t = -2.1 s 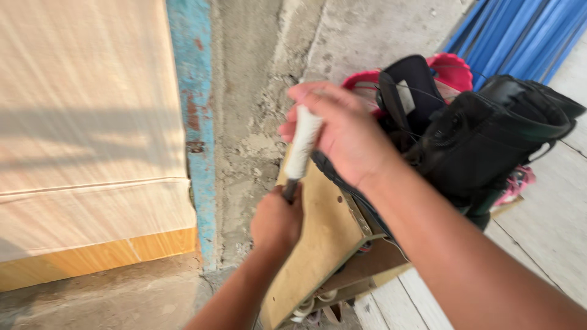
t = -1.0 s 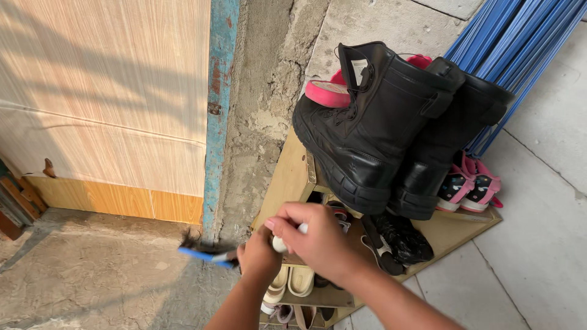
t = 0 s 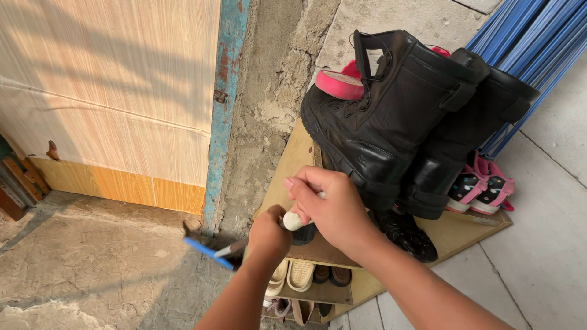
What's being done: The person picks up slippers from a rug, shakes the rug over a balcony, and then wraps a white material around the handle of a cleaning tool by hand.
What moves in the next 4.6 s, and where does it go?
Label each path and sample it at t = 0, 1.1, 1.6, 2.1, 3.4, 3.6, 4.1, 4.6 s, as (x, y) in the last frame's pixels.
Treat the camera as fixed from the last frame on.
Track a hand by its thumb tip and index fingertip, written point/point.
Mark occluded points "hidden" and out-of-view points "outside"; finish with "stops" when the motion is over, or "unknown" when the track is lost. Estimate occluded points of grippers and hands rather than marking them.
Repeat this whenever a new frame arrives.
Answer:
broom with blue head and white grip: (238, 246) (214, 266) (236, 228) (226, 234) (236, 262) (220, 294) outside outside
left hand: (286, 224)/(286, 218) (270, 235)/(266, 230) (307, 196)/(295, 196) (301, 193)/(293, 192) (314, 227)/(307, 227) (292, 262)/(293, 254) (324, 304)/(324, 291) outside
right hand: (289, 180)/(295, 197) (250, 190)/(258, 209) (284, 145)/(291, 164) (308, 118)/(309, 143) (350, 141)/(350, 169) (288, 223)/(295, 237) (374, 250)/(367, 270) outside

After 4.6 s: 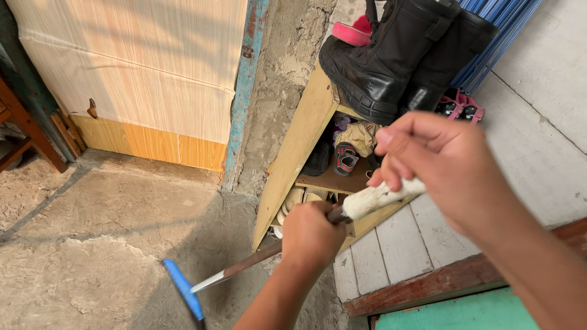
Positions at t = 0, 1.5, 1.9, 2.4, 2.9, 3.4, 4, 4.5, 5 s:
broom with blue head and white grip: (257, 258) (257, 189) (264, 173) (248, 184) (249, 218) (275, 161) (222, 263) (249, 176) (195, 188)
left hand: (340, 221)/(337, 217) (320, 164)/(318, 162) (301, 169)/(297, 169) (280, 159)/(278, 161) (273, 186)/(271, 186) (309, 112)/(304, 120) (254, 217)/(251, 214) (276, 148)/(272, 147) (245, 150)/(242, 157)
right hand: (383, 139)/(379, 157) (356, 84)/(357, 99) (289, 139)/(298, 142) (300, 88)/(305, 99) (274, 123)/(285, 133) (329, 14)/(330, 27) (262, 153)/(270, 161) (261, 100)/(272, 108) (256, 75)/(257, 84)

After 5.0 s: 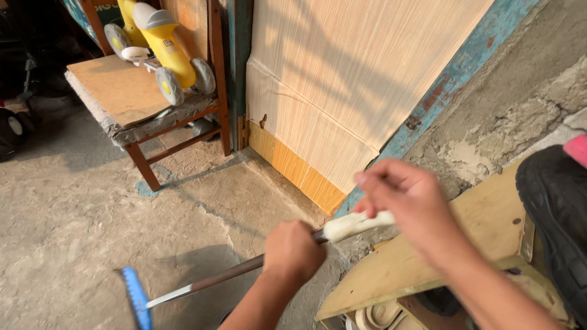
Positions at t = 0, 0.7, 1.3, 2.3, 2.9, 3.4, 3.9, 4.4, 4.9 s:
broom with blue head and white grip: (231, 271) (224, 193) (287, 119) (255, 132) (245, 104) (200, 135) (194, 130) (236, 144) (179, 174)
left hand: (318, 244)/(313, 248) (285, 204)/(287, 201) (335, 126)/(337, 125) (298, 136)/(298, 137) (299, 100)/(297, 107) (244, 134)/(241, 138) (257, 122)/(258, 128) (288, 145)/(289, 149) (255, 165)/(251, 169)
right hand: (361, 180)/(359, 189) (292, 139)/(295, 148) (312, 66)/(319, 76) (284, 79)/(293, 87) (300, 9)/(303, 26) (225, 80)/(237, 87) (268, 44)/(269, 55) (285, 79)/(290, 91) (274, 90)/(272, 98)

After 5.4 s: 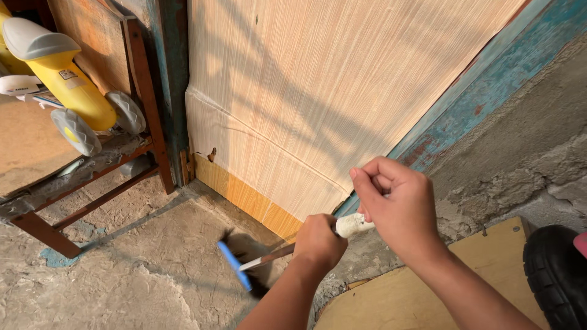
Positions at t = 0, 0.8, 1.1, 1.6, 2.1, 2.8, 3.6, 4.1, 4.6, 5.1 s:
broom with blue head and white grip: (279, 253) (293, 249) (233, 292) (371, 294) outside outside outside outside outside outside
left hand: (340, 236)/(339, 233) (358, 233)/(358, 224) (297, 273)/(298, 271) (436, 279)/(435, 268) outside outside outside outside outside outside
right hand: (350, 174)/(356, 191) (358, 180)/(364, 191) (312, 225)/(325, 242) (515, 236)/(520, 261) outside outside outside outside outside outside

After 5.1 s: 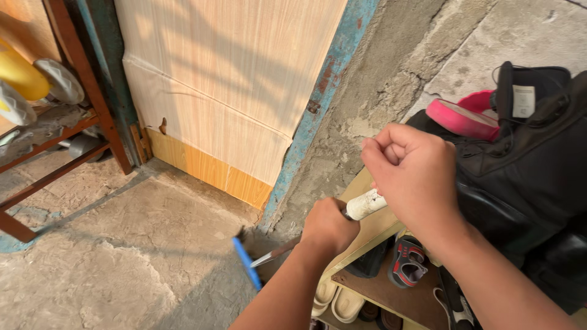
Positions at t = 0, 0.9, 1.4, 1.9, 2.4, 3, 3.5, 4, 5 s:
broom with blue head and white grip: (286, 247) (249, 241) outside (273, 226) (163, 276) (224, 140) (134, 141) (82, 163) (36, 165)
left hand: (353, 219)/(352, 221) (321, 191)/(319, 192) (235, 306)/(235, 304) (355, 183)/(343, 185) (234, 246)/(234, 246) (290, 117)/(287, 122) (195, 137)/(198, 137) (154, 163)/(157, 165) (123, 157)/(126, 158)
right hand: (367, 140)/(376, 158) (294, 106)/(304, 126) (253, 229)/(258, 246) (377, 76)/(376, 97) (228, 185)/(246, 202) outside/(282, 8) (156, 58)/(169, 70) (128, 86)/(139, 95) (98, 77)/(113, 84)

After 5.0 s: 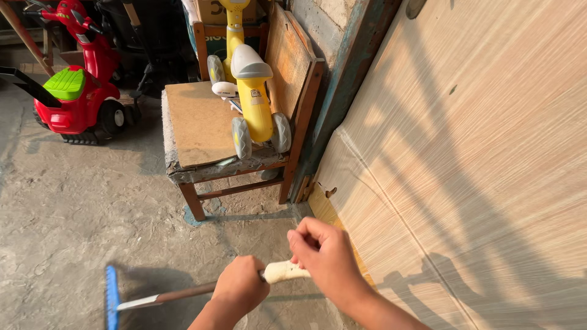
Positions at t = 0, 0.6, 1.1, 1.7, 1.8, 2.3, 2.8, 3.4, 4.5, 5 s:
broom with blue head and white grip: (189, 291) (273, 211) outside (51, 300) (17, 319) (87, 246) (26, 279) outside (141, 309) (236, 256)
left hand: (263, 282)/(265, 280) (336, 201)/(340, 195) (160, 292)/(160, 293) (161, 254)/(165, 249) (141, 271)/(148, 265) (185, 208)/(188, 199) (177, 211)/(176, 213) (137, 307)/(141, 306) (278, 250)/(274, 257) (303, 258)/(303, 255)
right hand: (289, 235)/(298, 252) (312, 145)/(324, 162) (144, 245)/(154, 263) (72, 213)/(95, 227) (67, 234)/(92, 247) (62, 184)/(87, 198) (105, 128)/(116, 156) (96, 266)/(113, 282) (291, 143)/(296, 165) (284, 230)/(295, 246)

